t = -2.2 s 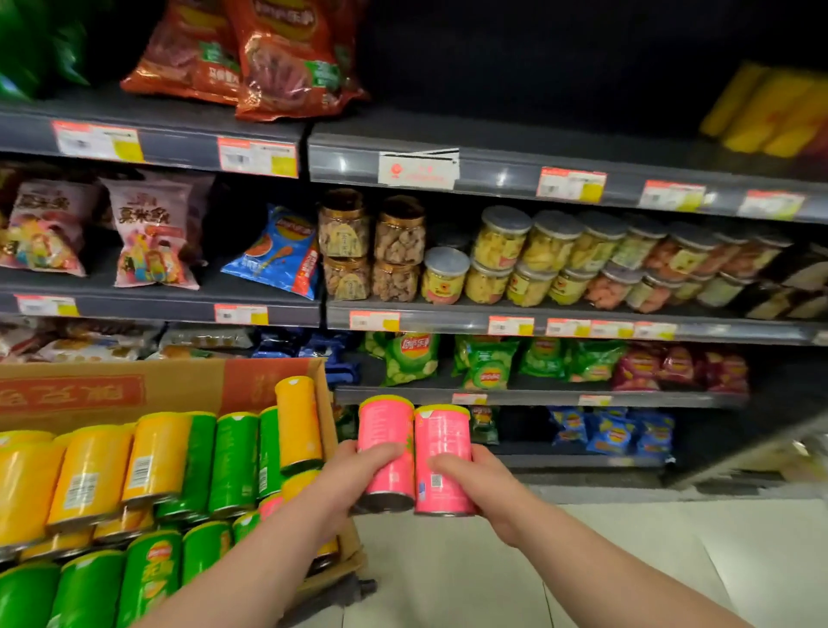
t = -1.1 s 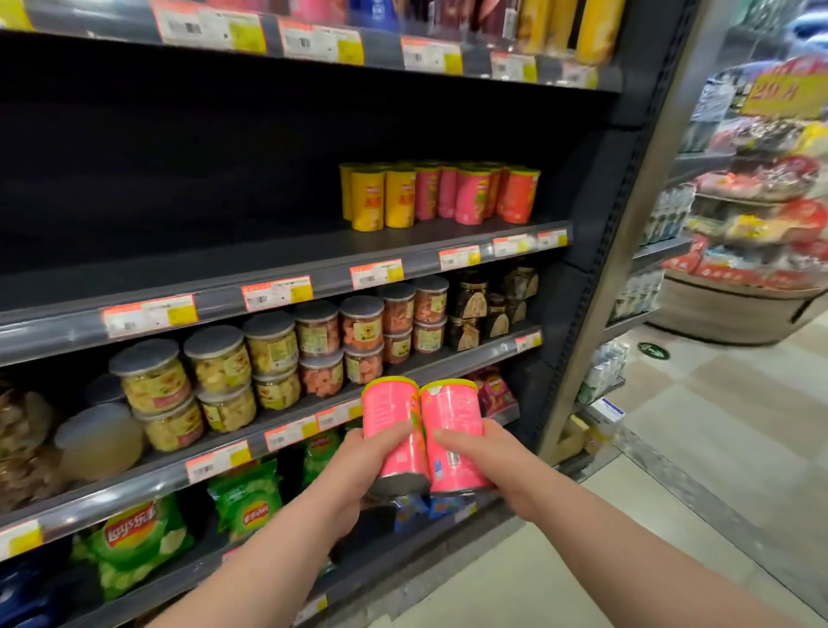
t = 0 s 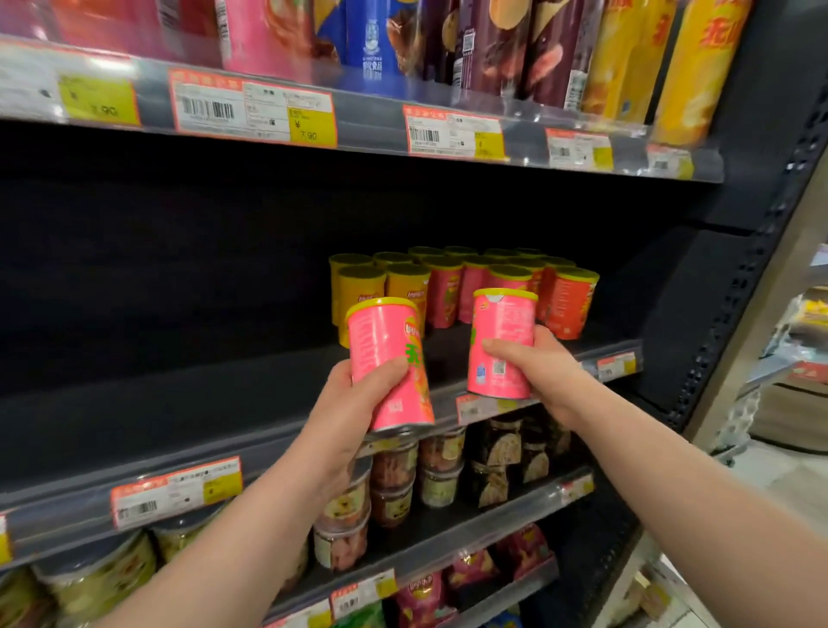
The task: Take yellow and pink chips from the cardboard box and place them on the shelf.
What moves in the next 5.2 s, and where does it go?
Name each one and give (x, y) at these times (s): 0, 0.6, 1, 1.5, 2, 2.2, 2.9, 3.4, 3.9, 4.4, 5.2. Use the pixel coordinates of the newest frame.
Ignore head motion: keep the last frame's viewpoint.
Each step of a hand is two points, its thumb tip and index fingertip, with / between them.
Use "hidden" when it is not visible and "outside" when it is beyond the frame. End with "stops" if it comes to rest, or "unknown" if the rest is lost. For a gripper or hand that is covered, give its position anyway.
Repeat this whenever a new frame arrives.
pink chip can: (502, 343) (465, 317) (469, 314) (466, 309) (465, 309) (465, 308) (475, 302) (483, 297) stops
pink chip can: (389, 366) (399, 326) (399, 329) (401, 330) (401, 330) (403, 329) (475, 324) (492, 322) (499, 325) (503, 325) (517, 321)
left hand: (409, 363)/(389, 359) (432, 322)/(383, 318) (428, 327)/(383, 319) (426, 325)/(384, 319) (424, 325)/(383, 317) (420, 329)/(386, 317) (497, 328)/(461, 304) (477, 365)/(447, 354) (474, 364)/(446, 355) (473, 364)/(446, 359) (442, 424)/(412, 422)
right hand: (475, 345)/(495, 332) (458, 311)/(480, 276) (457, 295)/(440, 260) (451, 289)/(451, 253) (447, 288)/(453, 247) (451, 290)/(456, 247) (464, 303)/(441, 275) (485, 320)/(464, 267) (494, 315)/(462, 272) (488, 309)/(460, 278) (445, 399)/(412, 370)

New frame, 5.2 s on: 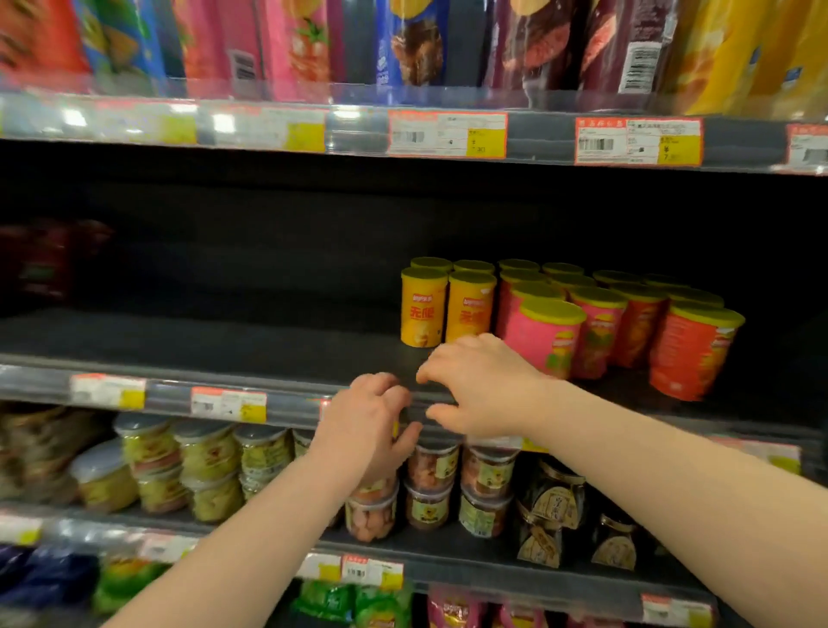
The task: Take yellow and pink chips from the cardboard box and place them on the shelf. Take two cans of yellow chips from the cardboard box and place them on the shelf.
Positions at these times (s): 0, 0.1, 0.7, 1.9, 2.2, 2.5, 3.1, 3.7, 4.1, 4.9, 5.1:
left hand: (419, 428)/(405, 421) (368, 479)/(353, 470) outside outside outside outside outside outside outside outside outside
right hand: (420, 403)/(408, 368) (380, 447)/(375, 415) outside outside outside outside outside outside outside outside outside

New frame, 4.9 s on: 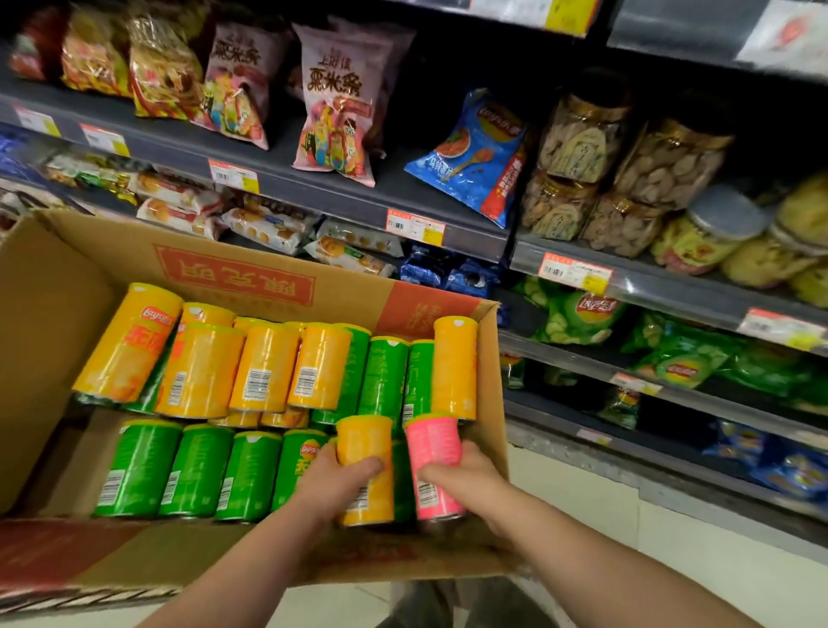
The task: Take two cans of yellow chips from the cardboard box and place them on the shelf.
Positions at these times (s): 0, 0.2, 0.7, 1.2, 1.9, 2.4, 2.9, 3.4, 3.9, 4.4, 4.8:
yellow chip can: (366, 469) (398, 453) (561, 459) outside outside outside outside outside hidden hidden hidden
pink chip can: (436, 467) (462, 457) (652, 482) outside outside outside hidden hidden outside outside outside
left hand: (392, 459)/(354, 448) (423, 444)/(385, 429) (592, 454)/(545, 421) outside outside outside outside unknown
right hand: (416, 475)/(436, 452) (438, 465)/(456, 440) (632, 484)/(640, 456) outside outside outside outside unknown

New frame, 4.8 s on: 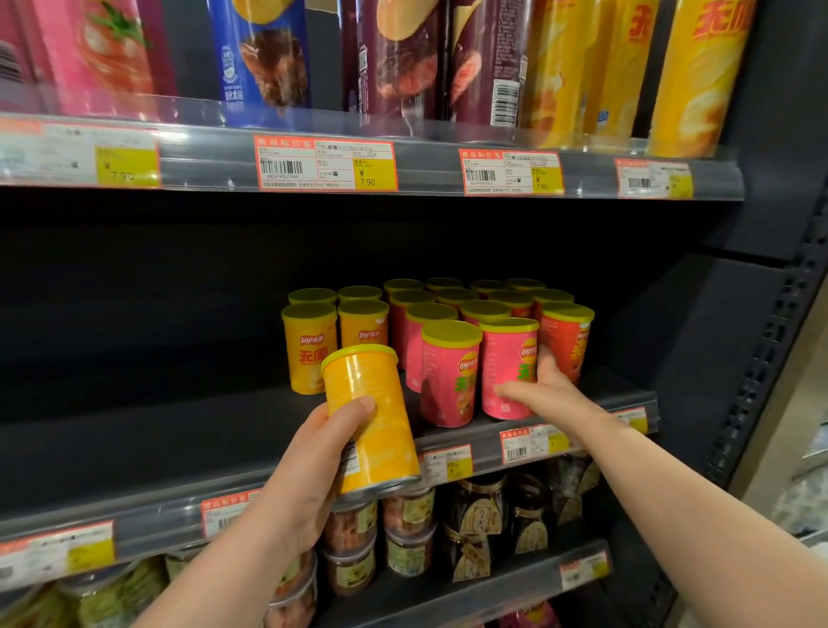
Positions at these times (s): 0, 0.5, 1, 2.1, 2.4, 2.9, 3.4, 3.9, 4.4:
yellow chip can: (371, 420) (369, 421) (358, 417) (375, 376) (377, 373) (378, 370) stops
pink chip can: (508, 368) (507, 370) (488, 386) stops
left hand: (379, 400)/(379, 399) (376, 406)/(377, 399) (378, 399)/(354, 380) (327, 442)/(299, 453) (327, 441)/(302, 450) (327, 443)/(301, 453) (329, 444)/(304, 455) (306, 489)/(296, 470) outside/(260, 617)
right hand: (490, 388)/(518, 342) (488, 399)/(514, 355) (423, 324)/(429, 310) (347, 352)/(366, 296) (350, 346)/(372, 287) (352, 354)/(378, 290) (361, 352)/(383, 300) (329, 401)/(346, 369) outside/(312, 595)

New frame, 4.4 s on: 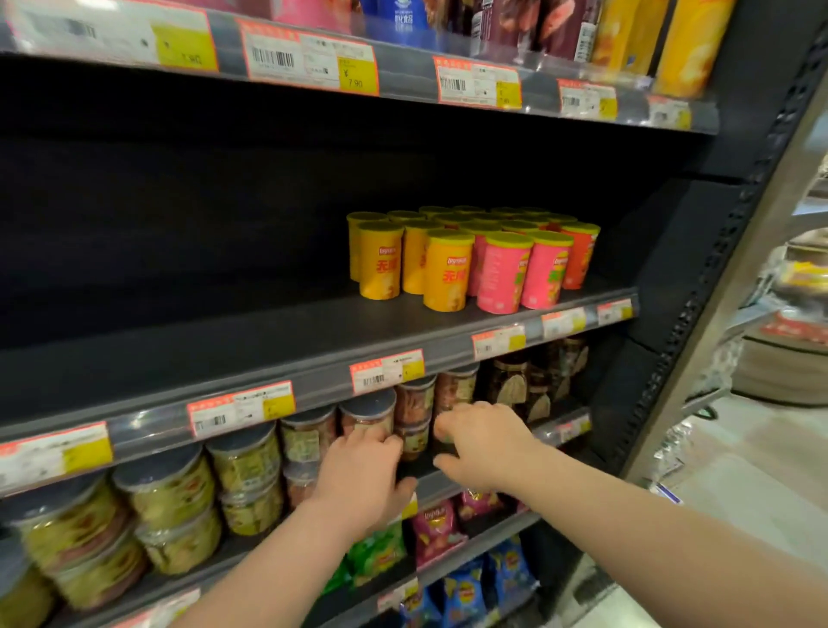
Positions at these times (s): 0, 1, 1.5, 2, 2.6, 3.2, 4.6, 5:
left hand: (415, 473)/(398, 446) outside outside unknown
right hand: (431, 450)/(438, 425) outside outside unknown

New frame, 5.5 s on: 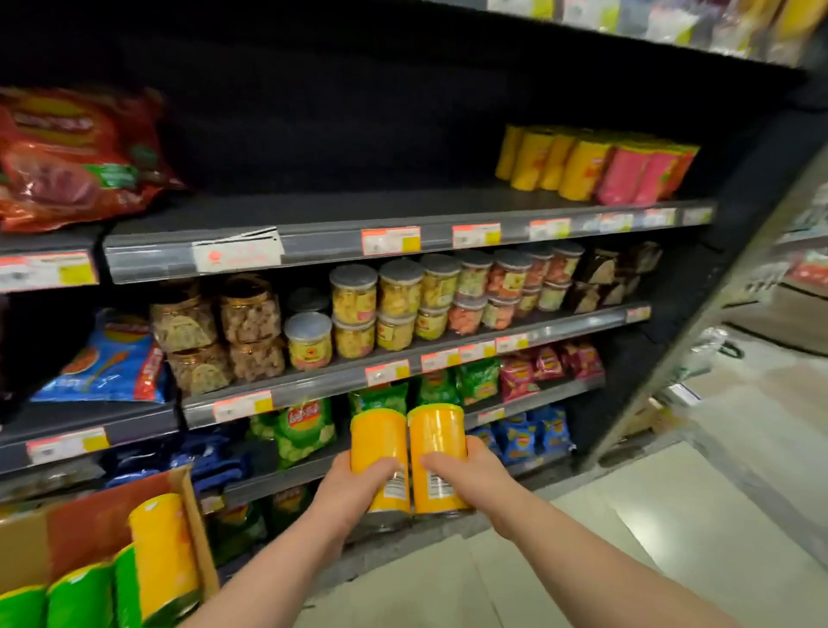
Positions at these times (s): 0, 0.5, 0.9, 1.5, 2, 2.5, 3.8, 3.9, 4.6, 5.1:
yellow chip can: (380, 466) (510, 394) (543, 311) (524, 222) (513, 181) (520, 168) (524, 171) (524, 171) (529, 171) (546, 170)
yellow chip can: (439, 460) (568, 393) (594, 310) (577, 206) (562, 171) (554, 171) stops
left hand: (401, 461)/(378, 455) (547, 381)/(517, 382) (572, 295)/(542, 301) (539, 208)/(522, 213) (524, 171)/(508, 171) (533, 158)/(517, 158) (537, 162)/(522, 161) (538, 162)/(522, 162) (544, 161)/(525, 160) (557, 163)/(545, 162)
right hand: (418, 456)/(438, 443) (551, 378)/(563, 376) (580, 296)/(587, 298) (562, 195)/(572, 201) (548, 173)/(580, 149) (552, 158)/(551, 125) (554, 163)/(545, 129) (553, 163)/(545, 130) (566, 155)/(560, 127) (582, 165)/(579, 135)

